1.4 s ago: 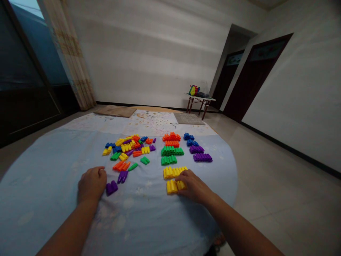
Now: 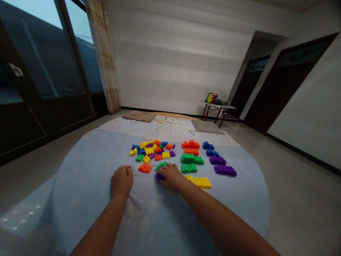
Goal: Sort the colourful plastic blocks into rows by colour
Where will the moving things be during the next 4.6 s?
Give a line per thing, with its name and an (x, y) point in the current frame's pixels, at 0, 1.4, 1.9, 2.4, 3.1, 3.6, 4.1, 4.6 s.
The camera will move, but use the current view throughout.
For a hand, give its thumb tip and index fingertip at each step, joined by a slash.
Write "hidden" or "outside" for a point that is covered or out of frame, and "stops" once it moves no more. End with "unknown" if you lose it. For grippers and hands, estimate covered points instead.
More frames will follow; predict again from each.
purple three-prong block: (159, 177) (203, 165) (219, 165) (218, 165) hidden hidden hidden hidden
purple two-prong block: (146, 177) (146, 177) (146, 177) (146, 177) (163, 175) (165, 177) (231, 163) (227, 166)
right hand: (158, 184)/(155, 175) (205, 167)/(203, 164) (222, 163)/(221, 161) (219, 162)/(218, 160) (167, 178)/(164, 174) (169, 180)/(164, 174) (231, 167)/(224, 157) (232, 169)/(223, 160)

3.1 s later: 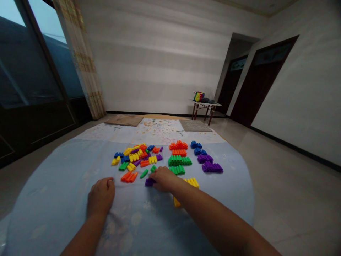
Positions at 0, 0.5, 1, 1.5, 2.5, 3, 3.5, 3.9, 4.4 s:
purple two-prong block: (150, 183) (151, 184) (215, 162) (213, 165) hidden hidden hidden hidden hidden
green two-prong block: (153, 169) (153, 169) (153, 169) (153, 169) (153, 177) (157, 175) (186, 158) (186, 159) hidden
right hand: (153, 186)/(150, 182) (155, 188)/(150, 181) (217, 165)/(210, 156) (218, 166)/(210, 158) (156, 178)/(148, 173) (157, 181)/(153, 169) (188, 160)/(180, 152) (187, 161)/(180, 154) (136, 180)/(134, 172)

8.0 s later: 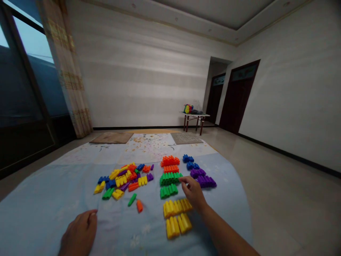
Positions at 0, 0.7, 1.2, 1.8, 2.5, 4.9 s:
right hand: (184, 183)/(179, 181) (184, 186)/(179, 184) (186, 188)/(181, 187) (188, 189)/(183, 186) (185, 188)/(182, 186) (187, 186)/(182, 184)

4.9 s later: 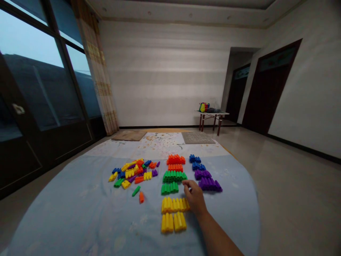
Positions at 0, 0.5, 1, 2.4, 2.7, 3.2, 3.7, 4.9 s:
bunch of mixed-colour blocks: (133, 172) (133, 172) (133, 172) (135, 183) (135, 195) (131, 195) (137, 194) (137, 194)
right hand: (187, 186)/(182, 184) (184, 187)/(180, 186) (188, 189)/(185, 187) (126, 179)/(131, 173) (118, 190)/(125, 183) (108, 185)/(116, 173) (129, 173)/(134, 168) (162, 200)/(155, 185)

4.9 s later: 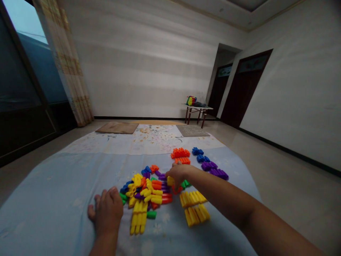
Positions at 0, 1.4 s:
right hand: (179, 195)/(166, 180) (154, 175)/(152, 168)

